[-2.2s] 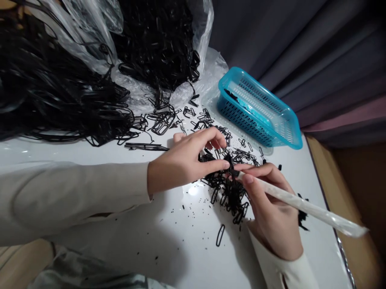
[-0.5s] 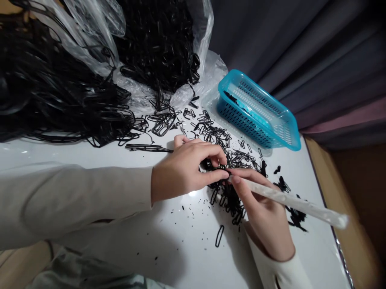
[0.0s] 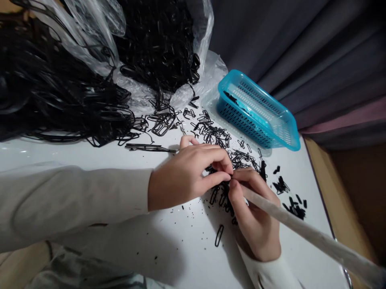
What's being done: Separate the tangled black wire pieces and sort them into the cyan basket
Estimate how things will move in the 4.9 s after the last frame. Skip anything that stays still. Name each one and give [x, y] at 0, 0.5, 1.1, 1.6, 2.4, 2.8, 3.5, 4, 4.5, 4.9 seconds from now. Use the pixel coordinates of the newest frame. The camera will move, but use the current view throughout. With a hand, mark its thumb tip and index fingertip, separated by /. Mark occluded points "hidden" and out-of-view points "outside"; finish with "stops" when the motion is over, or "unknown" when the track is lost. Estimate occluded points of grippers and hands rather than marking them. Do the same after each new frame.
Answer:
long white-handled craft knife: [305, 230] [293, 240] [272, 244] [290, 232] [306, 226] [289, 234] [242, 234] [314, 221] [304, 214] [305, 216]
small bunch of black wire pieces: [232, 176] [229, 177] [227, 161] [230, 163] [229, 166] [231, 170] [223, 170] [229, 168] stops
left hand: [229, 174]/[226, 178] [228, 172]/[229, 178] [231, 157]/[235, 157] [228, 158]/[233, 158] [229, 166]/[234, 163] [230, 172]/[227, 166] [221, 171]/[221, 169] [231, 172]/[227, 168] stops
right hand: [232, 182]/[230, 189] [229, 185]/[229, 192] [227, 191]/[220, 198] [243, 177]/[245, 169] [243, 178]/[240, 179] [238, 181]/[235, 180] [225, 184]/[220, 181] [252, 170]/[250, 169] [243, 176]/[237, 173] [245, 175]/[237, 174]

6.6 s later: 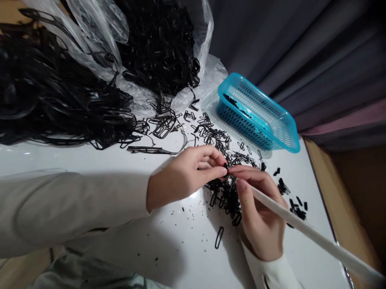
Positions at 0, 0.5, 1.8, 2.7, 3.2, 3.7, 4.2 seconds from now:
long white-handled craft knife: [308, 230] [243, 232] [306, 218] [234, 235] [313, 213] [295, 203] [270, 208]
small bunch of black wire pieces: [226, 168] [223, 169] [228, 170] [223, 173] [231, 174] [220, 160] [216, 170]
left hand: [229, 172]/[225, 168] [223, 172]/[224, 171] [229, 171]/[227, 170] [221, 178]/[224, 180] [232, 176]/[236, 175] [221, 161]/[226, 162] [221, 175]/[207, 179]
right hand: [239, 182]/[235, 179] [224, 190]/[221, 180] [248, 179]/[240, 179] [229, 184]/[225, 176] [251, 172]/[245, 174] [238, 176]/[235, 179] [224, 181]/[219, 180]

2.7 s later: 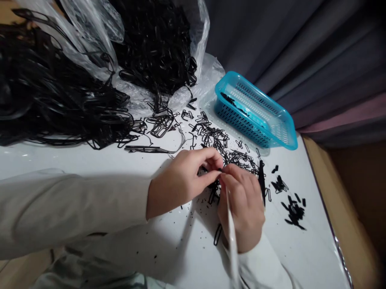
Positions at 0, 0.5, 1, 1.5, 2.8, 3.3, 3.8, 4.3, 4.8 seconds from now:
long white-handled craft knife: [232, 231] [308, 207] [291, 198] [267, 204] [299, 221] [307, 229] [319, 224] [289, 189] [284, 194]
small bunch of black wire pieces: [220, 170] [228, 171] [217, 158] [213, 168] [223, 169] [226, 172] [207, 135] [225, 169] [226, 170]
left hand: [218, 176]/[221, 178] [229, 173]/[233, 171] [218, 159]/[223, 160] [219, 173]/[205, 177] [225, 174]/[216, 177] [231, 179]/[223, 180] [216, 140]/[213, 150] [221, 176]/[224, 166] [220, 171]/[222, 174]
right hand: [227, 181]/[222, 173] [248, 169]/[242, 172] [236, 173]/[232, 177] [221, 178]/[217, 178] [237, 178]/[231, 175] [241, 177]/[235, 173] [261, 174]/[254, 174] [262, 171]/[253, 175] [246, 173]/[237, 174]

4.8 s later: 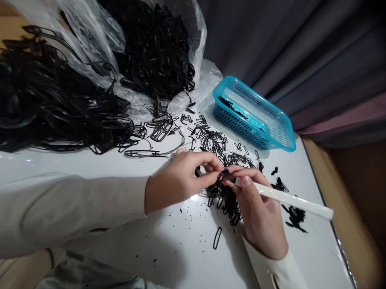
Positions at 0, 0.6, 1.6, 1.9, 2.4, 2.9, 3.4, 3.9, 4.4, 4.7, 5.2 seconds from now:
long white-handled craft knife: [280, 197] [287, 204] [292, 237] [294, 218] [302, 221] [292, 211] [306, 206] [303, 198] [294, 195] [307, 198] [293, 199]
small bunch of black wire pieces: [224, 173] [224, 172] [225, 171] [214, 136] [223, 172] [221, 172] [213, 155] [209, 150] [213, 166] [217, 166] [228, 184]
left hand: [219, 174]/[220, 177] [216, 173]/[219, 174] [223, 171]/[220, 174] [216, 141]/[216, 146] [225, 176]/[221, 173] [224, 175]/[217, 173] [217, 159]/[213, 161] [212, 149]/[213, 152] [213, 167]/[215, 169] [211, 170]/[230, 164] [221, 184]/[223, 191]
right hand: [243, 176]/[235, 177] [244, 179]/[235, 178] [239, 185]/[235, 181] [241, 177]/[237, 175] [241, 181]/[234, 182] [243, 182]/[234, 182] [243, 175]/[236, 179] [254, 171]/[252, 177] [240, 173]/[236, 176] [257, 178]/[249, 178] [253, 182]/[247, 184]

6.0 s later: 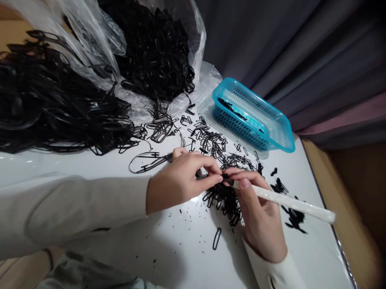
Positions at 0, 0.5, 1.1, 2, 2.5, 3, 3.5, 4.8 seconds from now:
long white-handled craft knife: [282, 200] [292, 206] [299, 214] [307, 226] [297, 210] [311, 236] [284, 242] [298, 228]
left hand: [224, 178]/[220, 181] [226, 177]/[221, 183] [224, 177]/[219, 184] [226, 175]/[224, 180] [227, 176]/[225, 177] [225, 175]/[220, 183] [220, 171]/[214, 180] [224, 175]/[224, 177]

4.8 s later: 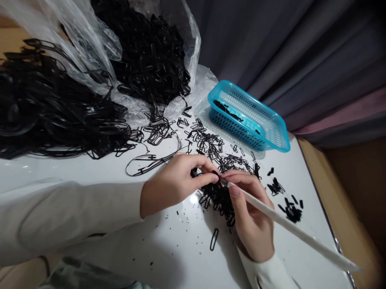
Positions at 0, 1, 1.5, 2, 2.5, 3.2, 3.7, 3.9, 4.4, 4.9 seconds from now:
long white-handled craft knife: [289, 226] [261, 235] [274, 238] [306, 201] [288, 213] [254, 237] [320, 212] [311, 185] [270, 189] [290, 187]
small bunch of black wire pieces: [217, 174] [218, 181] [209, 188] [215, 174] [217, 178] [216, 180] [212, 177] [204, 169] [209, 186] [216, 174]
left hand: [219, 176]/[219, 178] [215, 178]/[211, 180] [210, 192]/[204, 195] [218, 176]/[217, 182] [219, 180]/[217, 187] [215, 182]/[212, 188] [215, 179]/[210, 183] [210, 173]/[196, 176] [211, 190]/[209, 185] [217, 178]/[215, 180]
right hand: [233, 186]/[228, 184] [229, 188]/[225, 184] [244, 180]/[238, 177] [251, 170]/[249, 174] [234, 185]/[227, 185] [223, 192]/[216, 187] [258, 172]/[251, 172] [256, 172]/[249, 178] [227, 185]/[223, 190] [245, 179]/[237, 182]

